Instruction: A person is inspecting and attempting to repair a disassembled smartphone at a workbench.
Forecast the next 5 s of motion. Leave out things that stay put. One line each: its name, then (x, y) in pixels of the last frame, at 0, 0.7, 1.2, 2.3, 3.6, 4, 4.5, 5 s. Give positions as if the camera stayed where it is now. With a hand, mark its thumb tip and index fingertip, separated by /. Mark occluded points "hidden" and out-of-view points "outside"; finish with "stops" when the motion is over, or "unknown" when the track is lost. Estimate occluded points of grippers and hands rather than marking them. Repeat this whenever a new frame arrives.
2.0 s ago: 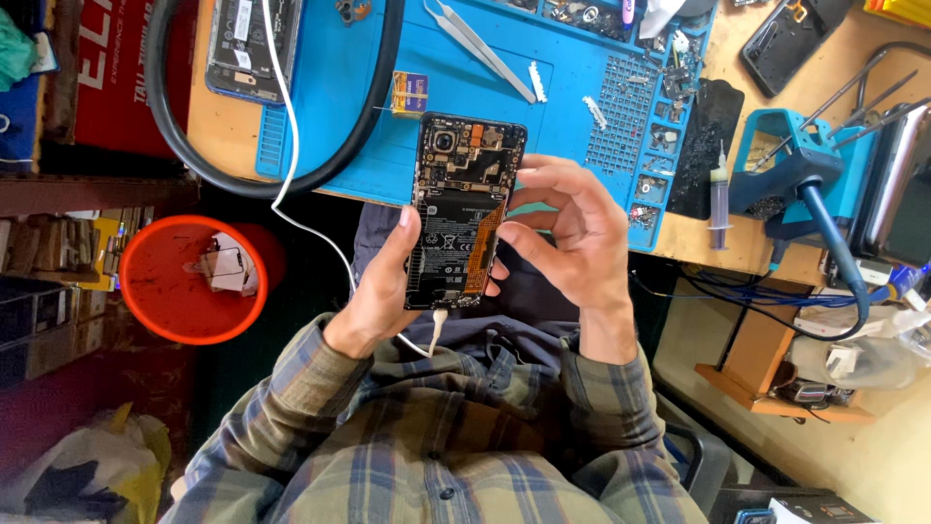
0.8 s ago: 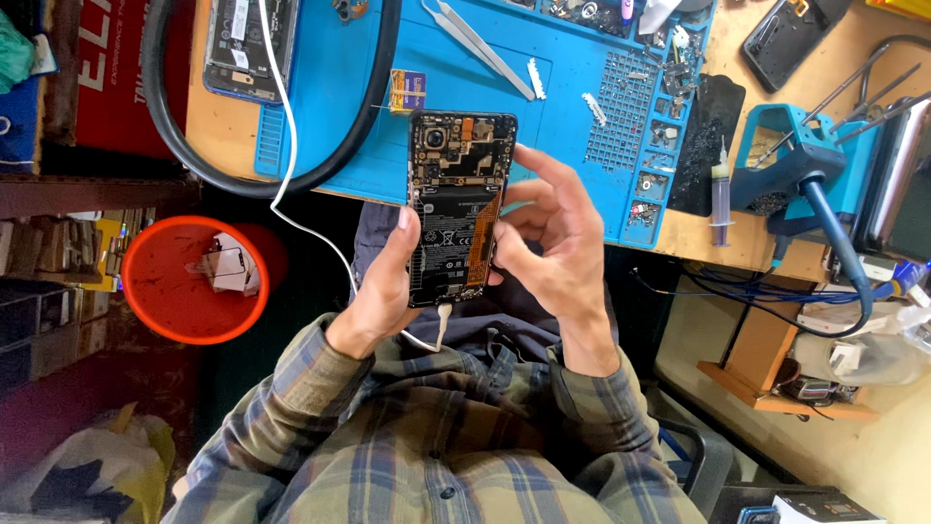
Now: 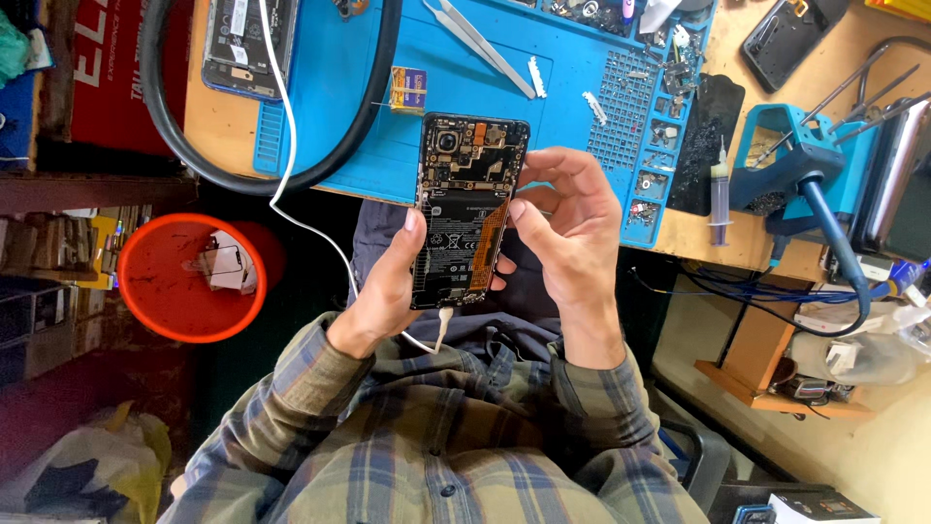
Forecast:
black smartphone with exposed back: (467, 211) (453, 205) (470, 216) (472, 216) (458, 203) (420, 174) (412, 201) (299, 156)
left hand: (414, 209)/(494, 211) (407, 205)/(470, 186) (431, 227)/(484, 222) (420, 221)/(497, 239) (407, 195)/(484, 203) (402, 193)/(422, 144) (348, 168)/(458, 161) (216, 160)/(350, 103)
right hand: (513, 201)/(534, 158) (492, 242)/(523, 141) (532, 187)/(522, 162) (518, 192)/(519, 164) (498, 182)/(501, 145) (455, 257)/(475, 197) (451, 247)/(441, 222) (409, 281)/(395, 254)

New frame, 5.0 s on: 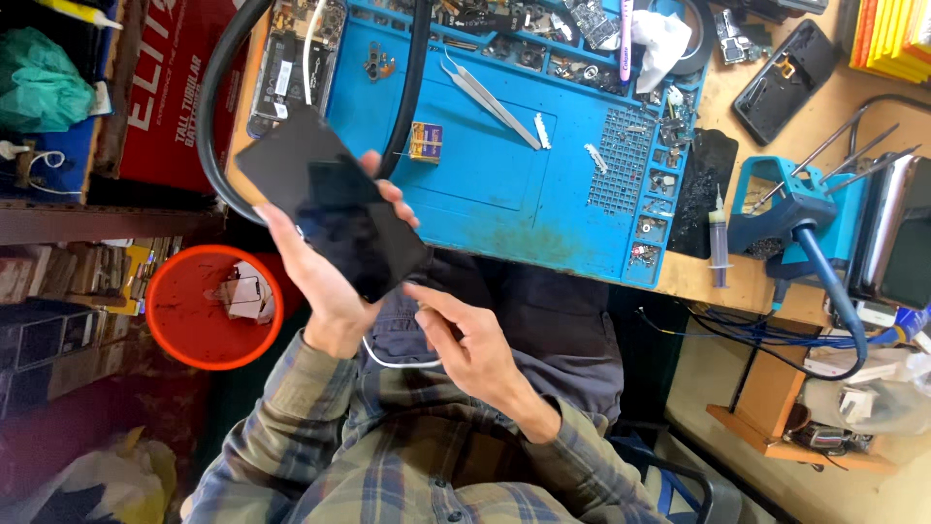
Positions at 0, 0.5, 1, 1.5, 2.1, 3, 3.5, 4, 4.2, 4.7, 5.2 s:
black smartphone with exposed back: (333, 204) (374, 213) (387, 185) (399, 196) (404, 199) (396, 191) (408, 191) (472, 231) (468, 218) (495, 176) (468, 208)
white charging cable: (300, 236) (298, 250) (309, 243) (313, 244) (316, 245) (319, 246) (312, 242) (299, 242) stops
left hand: (264, 207)/(379, 159) (307, 212)/(417, 169) (455, 245)/(444, 221) (443, 243)/(441, 229) (438, 241)/(444, 237) (451, 254)/(449, 234) (468, 267)/(465, 245) (491, 296)/(488, 278) (493, 282)/(489, 264) (477, 253)/(476, 234) (435, 219)/(428, 196)
right hand: (423, 316)/(411, 291) (445, 288)/(474, 309) (526, 253)/(493, 230) (470, 281)/(473, 274) (479, 281)/(480, 276) (480, 283)/(477, 277) (482, 287)/(481, 280) (531, 232)/(484, 220) (517, 221)/(486, 213) (527, 187)/(497, 172) (510, 209)/(478, 201)

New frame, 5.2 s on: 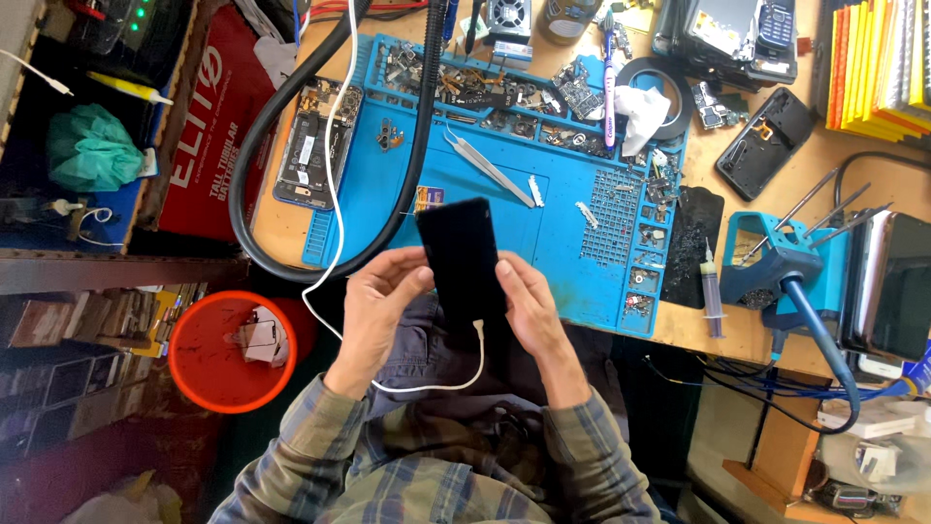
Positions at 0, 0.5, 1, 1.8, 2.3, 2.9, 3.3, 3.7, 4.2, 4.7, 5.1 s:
black smartphone with exposed back: (464, 262) (428, 299) (446, 306) (446, 363) (458, 334) (461, 309) (457, 307) (456, 305) (456, 304) (455, 304) (467, 285)
left hand: (433, 272)/(427, 251) (425, 289)/(439, 252) (442, 299)/(443, 262) (441, 337)/(445, 320) (447, 330)/(445, 317) (448, 285)/(443, 284) (446, 281)/(440, 280) (445, 280)/(439, 279) (444, 280)/(438, 278) (443, 279)/(437, 278) (442, 273)/(446, 265)
right hand: (503, 262)/(474, 255) (427, 338)/(440, 312) (440, 326)/(453, 316) (449, 406)/(454, 381) (470, 348)/(476, 343) (469, 283)/(469, 276) (467, 282)/(466, 274) (467, 279)/(466, 274) (465, 278)/(463, 274) (464, 277)/(462, 273) (485, 264)/(486, 263)

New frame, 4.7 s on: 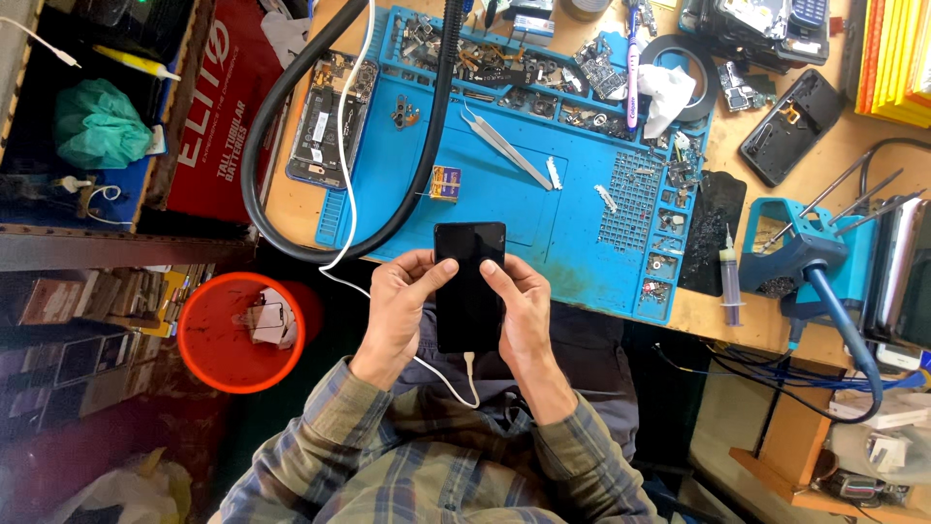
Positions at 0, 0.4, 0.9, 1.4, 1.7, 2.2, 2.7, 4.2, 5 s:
black smartphone with exposed back: (470, 287) (482, 268) (456, 202) (438, 191) stops
left hand: (457, 262)/(451, 260) (457, 255)/(461, 247) (452, 253)/(450, 237) (434, 241)/(431, 223) (434, 244)/(431, 221) (436, 243)/(433, 218) (419, 250)/(414, 250) (548, 487)/(518, 473) (542, 482)/(516, 474)
right hand: (480, 260)/(478, 256) (501, 247)/(502, 246) (478, 191)/(474, 184) (464, 222)/(465, 186) (463, 220)/(464, 182) (465, 220)/(466, 181) (469, 219)/(469, 180) (531, 211)/(512, 200) (503, 212)/(492, 203)

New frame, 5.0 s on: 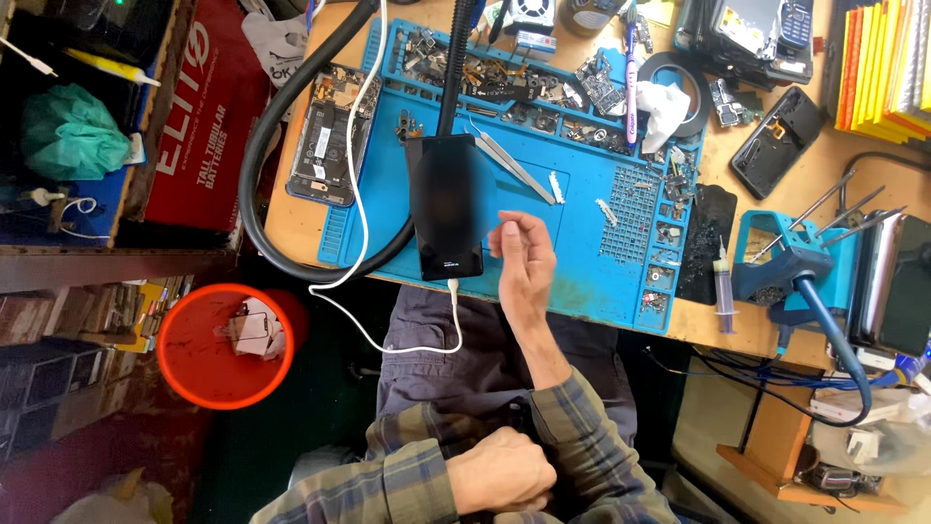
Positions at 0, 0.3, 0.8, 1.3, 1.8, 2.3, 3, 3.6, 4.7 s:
black smartphone with exposed back: (447, 207) (447, 207) (447, 207) (442, 207) (454, 225) (455, 235) (447, 235) (449, 235) (455, 236)
small white strip: (556, 188) (556, 188) (556, 188) (556, 188) (556, 188) (556, 188) (556, 188) hidden (593, 206)
left hand: (547, 491)/(521, 484) (549, 492)/(523, 478) (456, 286)/(405, 236) (455, 290)/(412, 239) (415, 262)/(422, 238) (417, 264)/(426, 243) (411, 262)/(420, 242) (417, 265)/(426, 243) (419, 264)/(428, 242)
right hand: (511, 227)/(499, 218) (491, 228)/(487, 217) (493, 229)/(485, 204) (487, 232)/(478, 200) (490, 252)/(489, 224) (490, 255)/(487, 240) (571, 195)/(568, 189) (579, 187)/(580, 183) (604, 216)/(601, 207)

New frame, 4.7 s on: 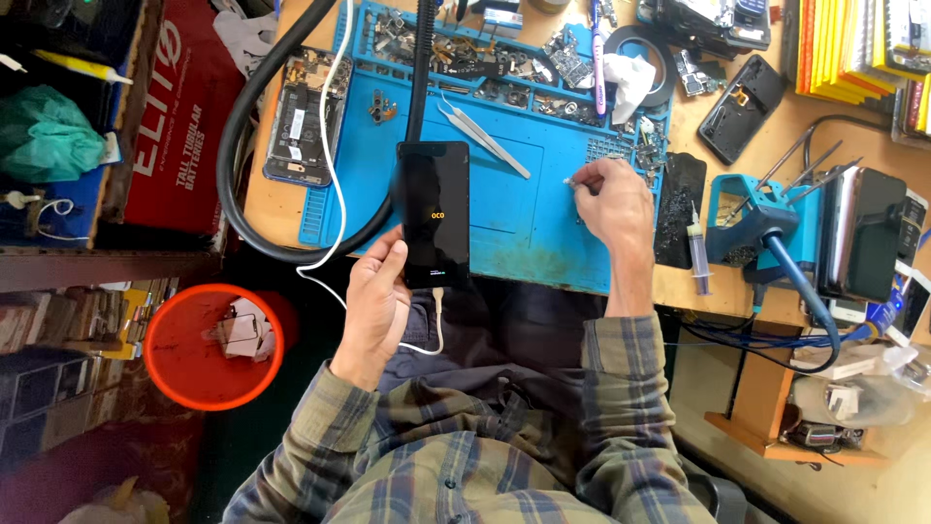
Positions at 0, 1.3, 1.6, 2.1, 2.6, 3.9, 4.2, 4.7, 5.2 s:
small white strip: (569, 180) (553, 133) stops
small white strip: (572, 182) (553, 134) stops
right hand: (581, 189)/(576, 182) (529, 172)/(512, 157) (476, 210)/(459, 230) (482, 223)/(459, 230) stops

